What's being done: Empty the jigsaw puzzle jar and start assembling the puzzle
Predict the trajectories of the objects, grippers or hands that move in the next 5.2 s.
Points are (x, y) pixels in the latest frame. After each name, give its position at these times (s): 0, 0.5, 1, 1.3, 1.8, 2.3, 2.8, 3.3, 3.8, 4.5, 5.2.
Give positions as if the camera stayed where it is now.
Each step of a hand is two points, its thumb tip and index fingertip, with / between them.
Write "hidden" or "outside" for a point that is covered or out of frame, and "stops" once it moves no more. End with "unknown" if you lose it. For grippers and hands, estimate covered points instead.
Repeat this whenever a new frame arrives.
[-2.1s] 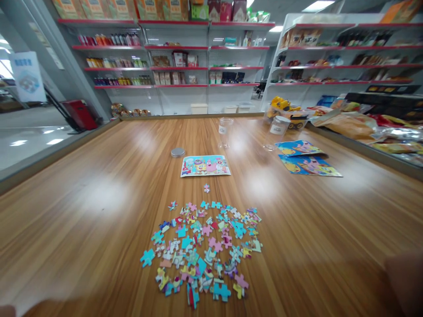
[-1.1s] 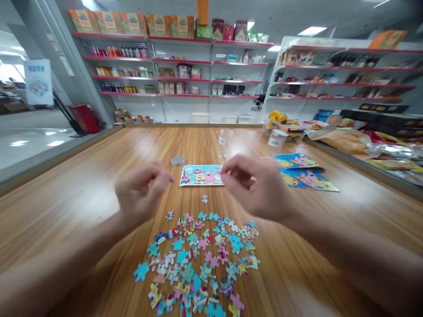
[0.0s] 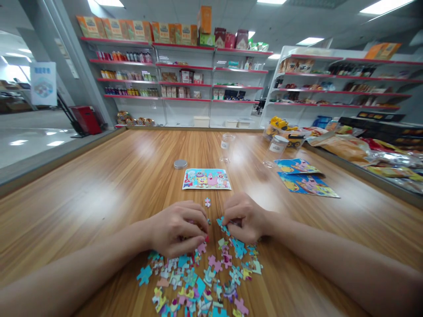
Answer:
pink and magenta puzzle piece: (227, 261) (227, 261) (224, 253) (220, 246) (214, 236) (211, 230) (211, 225) (210, 214) stops
left hand: (204, 240)/(209, 249) (209, 254)/(210, 256) (199, 205)/(207, 209) (200, 211)/(209, 214) (198, 208)/(207, 212) (199, 208)/(207, 213) (197, 215)/(211, 216) (200, 211)/(209, 211) (202, 215)/(212, 209) stops
right hand: (231, 226)/(227, 233) (230, 238)/(225, 242) (224, 248)/(224, 247) (224, 245)/(215, 241) (217, 245)/(217, 233) (218, 231)/(209, 225) (216, 228)/(215, 222) (215, 216)/(214, 212) (215, 215)/(214, 211) stops

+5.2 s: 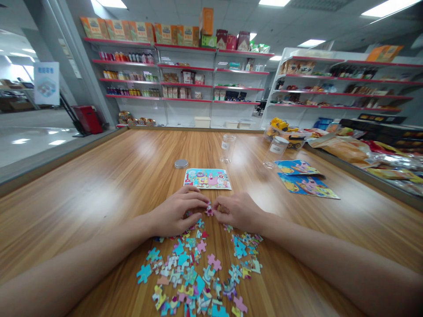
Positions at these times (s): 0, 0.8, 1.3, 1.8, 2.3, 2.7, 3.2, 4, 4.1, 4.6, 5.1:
right hand: (215, 211)/(215, 210) (215, 211)/(215, 210) (215, 212)/(214, 210) (215, 212)/(215, 211) (214, 212)/(215, 211) (221, 213)/(213, 214) (221, 211)/(210, 208) (223, 213)/(211, 217) stops

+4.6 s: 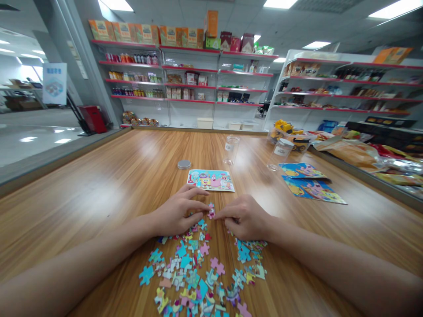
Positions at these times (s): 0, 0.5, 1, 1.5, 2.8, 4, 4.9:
left hand: (203, 214)/(212, 212) (203, 211)/(212, 213) (203, 213)/(212, 212) (202, 215)/(217, 218) (201, 213)/(217, 218) (201, 245)/(204, 238) (205, 212)/(198, 218)
right hand: (228, 218)/(213, 220) (227, 216)/(213, 220) (227, 217)/(212, 219) (226, 211)/(211, 209) (233, 225)/(227, 225) (229, 252)/(219, 245) (216, 226)/(206, 221)

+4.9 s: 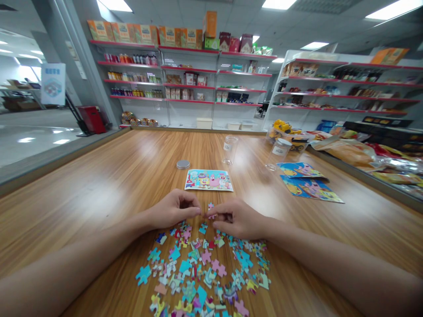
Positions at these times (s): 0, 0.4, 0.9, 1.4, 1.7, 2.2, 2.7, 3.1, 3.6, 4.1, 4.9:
pink puzzle piece: (187, 233) (187, 233) (192, 232) (196, 229) (197, 231) (198, 233) hidden hidden hidden hidden hidden
left hand: (203, 212)/(196, 218) (194, 219)/(192, 220) (197, 229)/(189, 225) (193, 227)/(193, 226) (191, 227)/(198, 230) (197, 238)/(205, 238) (199, 245)/(202, 246) (198, 248)/(196, 247) (201, 233)/(201, 233) (203, 237)/(208, 233) (202, 238)/(209, 234)
right hand: (214, 226)/(205, 220) (214, 223)/(209, 223) (223, 198)/(220, 198) (216, 213)/(213, 214) (220, 229)/(211, 228) (222, 234)/(210, 233) (224, 236)/(211, 239) (224, 246)/(212, 249) (220, 213)/(219, 215) (220, 225)/(219, 223) (228, 251)/(233, 235)

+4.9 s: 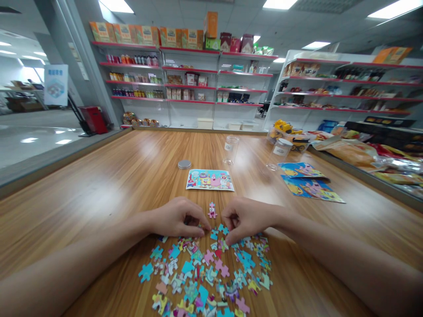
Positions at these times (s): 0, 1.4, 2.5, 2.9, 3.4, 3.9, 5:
pale green edge puzzle piece: (266, 281) (266, 281) (266, 281) (266, 281) (266, 281) (274, 291) (281, 296)
left hand: (204, 237)/(210, 233) (204, 236)/(210, 232) (233, 303)/(242, 282) (231, 295)/(240, 277) outside/(248, 277) outside/(247, 271) (241, 301)/(250, 270)
right hand: (229, 250)/(234, 234) (248, 258)/(254, 233) (248, 263)/(251, 240) (250, 265)/(252, 241) (255, 271)/(253, 243) (261, 288)/(255, 251) (270, 300)/(253, 257)

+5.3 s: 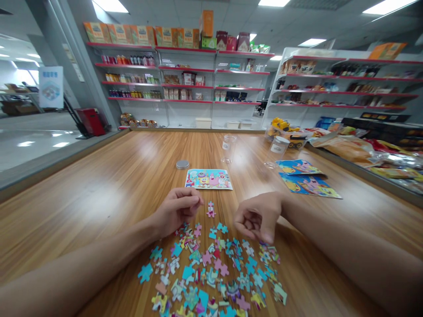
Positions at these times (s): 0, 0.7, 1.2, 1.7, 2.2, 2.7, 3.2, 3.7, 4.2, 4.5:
pink puzzle piece: (198, 230) (198, 230) (198, 230) (198, 230) (199, 232) (198, 231) (198, 231) (198, 231) (199, 231) (203, 237)
left hand: (201, 199)/(198, 207) (198, 223)/(194, 224) (189, 251)/(193, 248) (189, 237)/(186, 235) (198, 231)/(194, 230) (199, 227)/(198, 226) (202, 214)/(214, 217) (197, 207)/(206, 211) (194, 239)/(195, 232) (196, 231)/(194, 229)
right hand: (282, 254)/(252, 240) (221, 249)/(217, 244) (221, 256)/(213, 252) (219, 249)/(213, 246) (218, 240)/(214, 239) (216, 231)/(213, 229) (217, 229)/(214, 228) (218, 213)/(210, 213) (215, 225)/(202, 225) (218, 234)/(206, 238)

